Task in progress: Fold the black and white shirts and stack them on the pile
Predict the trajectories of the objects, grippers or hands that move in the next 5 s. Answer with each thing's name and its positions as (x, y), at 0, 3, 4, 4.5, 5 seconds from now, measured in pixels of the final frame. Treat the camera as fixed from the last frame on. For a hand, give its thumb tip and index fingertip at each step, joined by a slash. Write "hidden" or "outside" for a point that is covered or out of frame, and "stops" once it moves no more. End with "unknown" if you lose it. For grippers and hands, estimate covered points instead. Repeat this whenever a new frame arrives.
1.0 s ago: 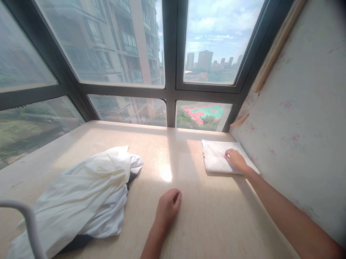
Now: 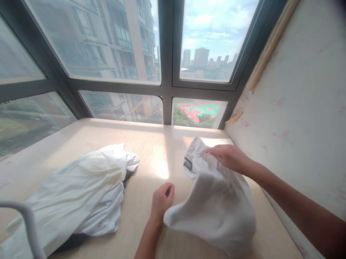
white T-shirt with dark print: (216, 201) (101, 175) (85, 192) stops
white T-shirt with small chest logo: (222, 156) (222, 156) (222, 156) (216, 146) (204, 180)
left hand: (173, 187)/(174, 191) (90, 137)/(84, 140) (180, 185)/(180, 191) (180, 185)/(180, 192) (167, 181)/(170, 184)
right hand: (216, 146)/(211, 143) (242, 189)/(237, 185) (223, 151)/(222, 154) (230, 134)/(231, 134) (208, 137)/(209, 138)

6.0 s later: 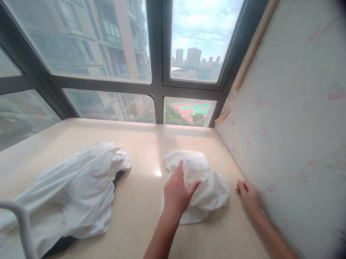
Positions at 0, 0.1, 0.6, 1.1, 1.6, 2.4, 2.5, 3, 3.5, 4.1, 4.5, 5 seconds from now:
white T-shirt with small chest logo: (197, 186) (195, 186) (171, 158) (85, 180) (88, 187) (82, 187) (82, 187) (82, 187) (82, 187) (82, 187) (82, 187) (77, 195)
left hand: (194, 180)/(182, 164) (205, 180)/(200, 170) (144, 123)/(143, 116) (67, 143)/(62, 139) (86, 172)/(81, 171) (181, 185)/(181, 196) (183, 187)/(182, 197) (183, 188)/(182, 199) (182, 188)/(182, 198) (174, 186)/(176, 190) (67, 225)/(59, 217) (46, 199)/(43, 201)
right hand: (238, 179)/(236, 187) (235, 182)/(235, 191) (236, 183)/(234, 189) (235, 183)/(234, 191) (234, 184)/(235, 191) (184, 186)/(182, 195) (184, 187)/(183, 196) (185, 189)/(183, 197) (184, 190)/(183, 196) (184, 190)/(182, 195) (182, 191)/(181, 194) (177, 191)/(177, 191)

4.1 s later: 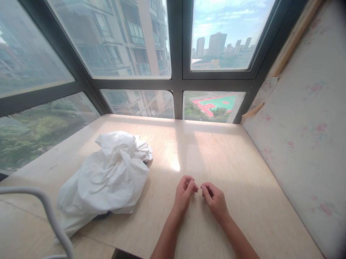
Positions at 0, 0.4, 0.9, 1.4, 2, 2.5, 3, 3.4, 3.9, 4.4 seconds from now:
white T-shirt with small chest logo: (114, 173) (114, 173) (111, 177) (140, 172) (183, 180) (183, 181) (188, 184) (205, 205) (206, 187) (226, 148)
left hand: (193, 182)/(194, 186) (105, 199)/(100, 192) (91, 177)/(89, 178) (149, 168)/(150, 168) (211, 173)/(206, 167) (198, 177)/(189, 181) (204, 185)/(196, 187) (183, 179)/(178, 178) (175, 160)/(170, 166) (83, 57)/(101, 61)
right hand: (203, 187)/(201, 192) (201, 188)/(199, 190) (195, 187)/(195, 187) (170, 181)/(167, 169) (236, 174)/(228, 151) (242, 185)/(232, 172) (266, 179)/(253, 182) (300, 220)/(269, 190) (279, 176)/(268, 168) unknown

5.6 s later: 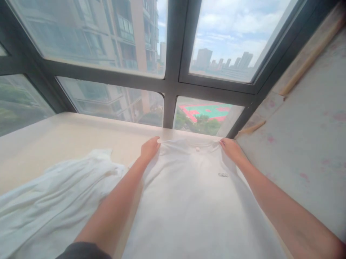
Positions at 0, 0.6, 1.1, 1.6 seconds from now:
left hand: (157, 144)/(158, 141) (175, 182)/(174, 169) (167, 176)/(167, 163) (171, 174)/(170, 162)
right hand: (220, 143)/(220, 144) (227, 177)/(225, 168) (242, 166)/(244, 166) (238, 155)/(235, 150)

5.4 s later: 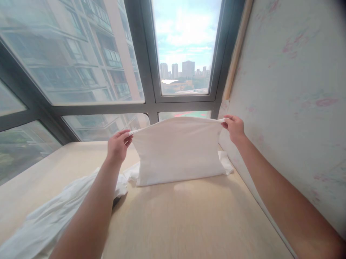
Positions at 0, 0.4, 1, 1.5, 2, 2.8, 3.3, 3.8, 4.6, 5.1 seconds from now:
white T-shirt with small chest logo: (180, 155) (189, 198) (191, 217) (189, 208) (184, 197) (184, 188) (184, 186) (187, 190) (192, 196) (184, 195)
left hand: (124, 130)/(129, 130) (121, 236)/(119, 237) unknown
right hand: (226, 118)/(224, 117) (273, 223)/(269, 218) outside (228, 222)/(224, 207) (191, 168)/(192, 161) (152, 161)/(150, 157) (156, 158)/(158, 153) (234, 192)/(233, 189) (246, 196)/(242, 194) (228, 163)/(225, 165)

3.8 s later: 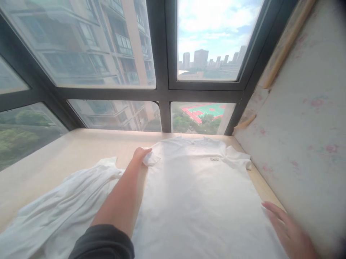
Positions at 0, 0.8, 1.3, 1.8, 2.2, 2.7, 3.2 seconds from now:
white T-shirt with small chest logo: (201, 197) (206, 205) (197, 202) (197, 202) (198, 202) (197, 204) (197, 218)
right hand: (266, 211)/(261, 204) (286, 222)/(276, 215) (256, 172)/(250, 173) unknown

